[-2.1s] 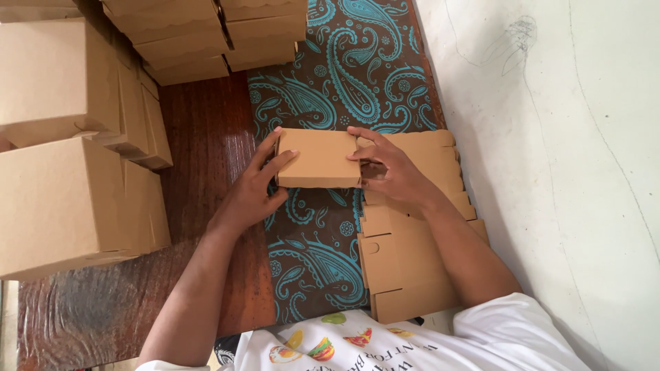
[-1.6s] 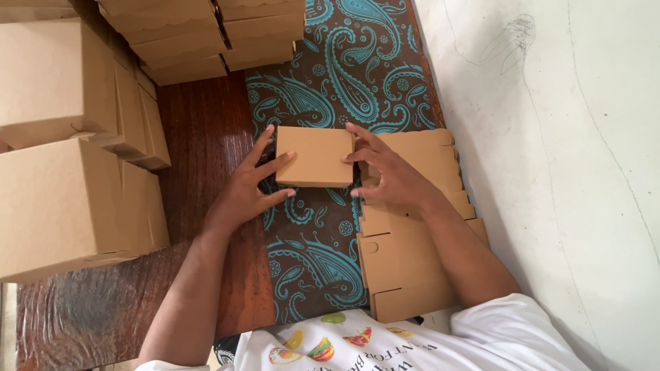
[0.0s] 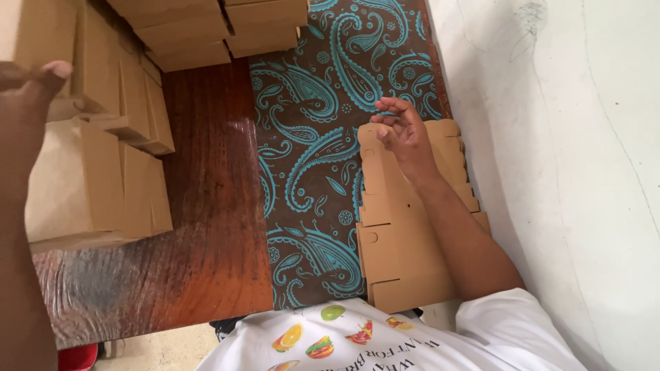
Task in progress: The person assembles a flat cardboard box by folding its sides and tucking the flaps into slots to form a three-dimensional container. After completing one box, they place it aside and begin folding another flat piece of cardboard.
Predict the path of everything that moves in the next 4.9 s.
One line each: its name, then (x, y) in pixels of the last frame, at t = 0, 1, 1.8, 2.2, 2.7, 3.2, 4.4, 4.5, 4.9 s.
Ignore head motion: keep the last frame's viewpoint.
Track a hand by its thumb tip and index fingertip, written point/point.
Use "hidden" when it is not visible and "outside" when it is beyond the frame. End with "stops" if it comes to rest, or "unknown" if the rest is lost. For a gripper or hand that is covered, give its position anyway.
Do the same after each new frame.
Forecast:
flat die-cut cardboard box blank: (418, 216) (418, 213) (417, 209) (461, 232) (462, 91) (372, 135) (312, 178) stops
right hand: (380, 127)/(382, 102) (376, 145)/(381, 122) (413, 126)/(407, 124) (560, 137)/(541, 114) (536, 2)/(534, 3) (491, 18)/(450, 27) (310, 124)/(292, 103) (308, 127)/(293, 103) (330, 122)/(330, 94)

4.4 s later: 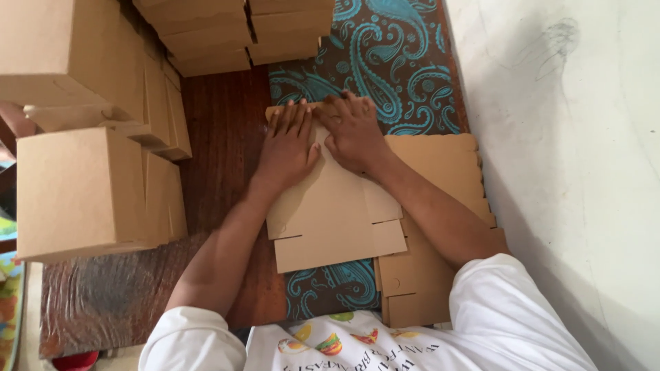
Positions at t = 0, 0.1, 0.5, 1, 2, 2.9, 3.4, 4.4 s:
flat die-cut cardboard box blank: (332, 188) (331, 187) (331, 184) (333, 191) (330, 191) (335, 185) (334, 170) (323, 144)
left hand: (317, 143)/(310, 111) (317, 143)/(309, 111) (309, 142)/(275, 109) (335, 186)/(335, 165) (358, 189)/(342, 183) (370, 192)/(344, 184) (342, 178)/(337, 144) (319, 175)/(317, 175)
right hand: (332, 134)/(315, 112) (330, 136)/(316, 112) (351, 132)/(351, 104) (340, 114)/(335, 107) (309, 155)/(305, 141) (366, 138)/(363, 130) (384, 134)/(384, 112) (345, 197)/(347, 182)

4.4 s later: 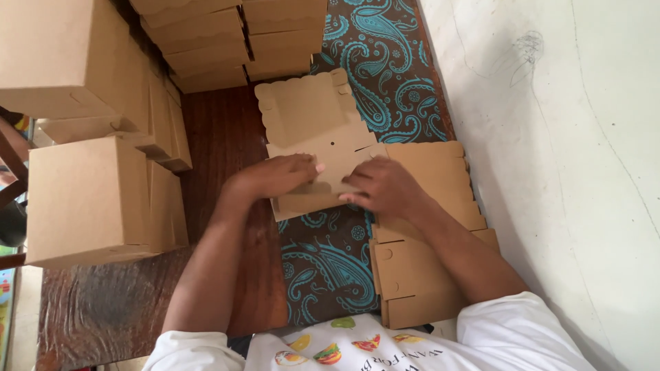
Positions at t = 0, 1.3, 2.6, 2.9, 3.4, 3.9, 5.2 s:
flat die-cut cardboard box blank: (320, 149) (325, 149) (329, 131) (330, 133) (329, 132) (341, 150) (335, 181)
left hand: (317, 178)/(314, 180) (315, 193)/(306, 188) (302, 143)/(296, 127) (304, 149)/(295, 132) (304, 149)/(297, 130) (249, 169)/(301, 180) (310, 156)/(311, 153)
right hand: (343, 199)/(344, 185) (363, 194)/(366, 187) (345, 159)/(348, 136) (325, 189)/(323, 173) (362, 165)/(362, 164) (431, 118)/(406, 110) (341, 240)/(319, 217)

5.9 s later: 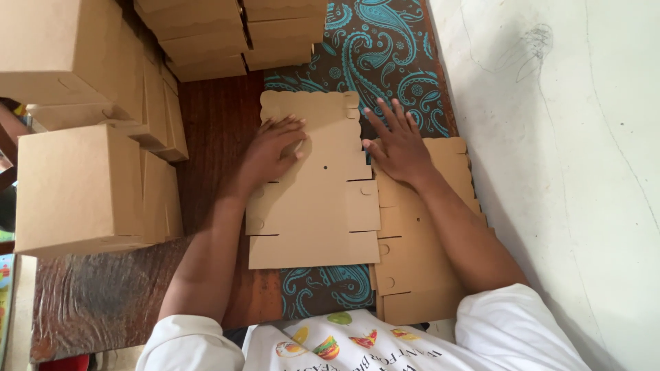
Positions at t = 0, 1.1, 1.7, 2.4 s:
left hand: (302, 151)/(307, 137) (305, 155)/(306, 138) (318, 143)/(316, 131) (325, 136)/(319, 123)
right hand: (365, 142)/(369, 113) (369, 122)/(378, 134) (344, 102)/(340, 84) (341, 103)/(338, 94)

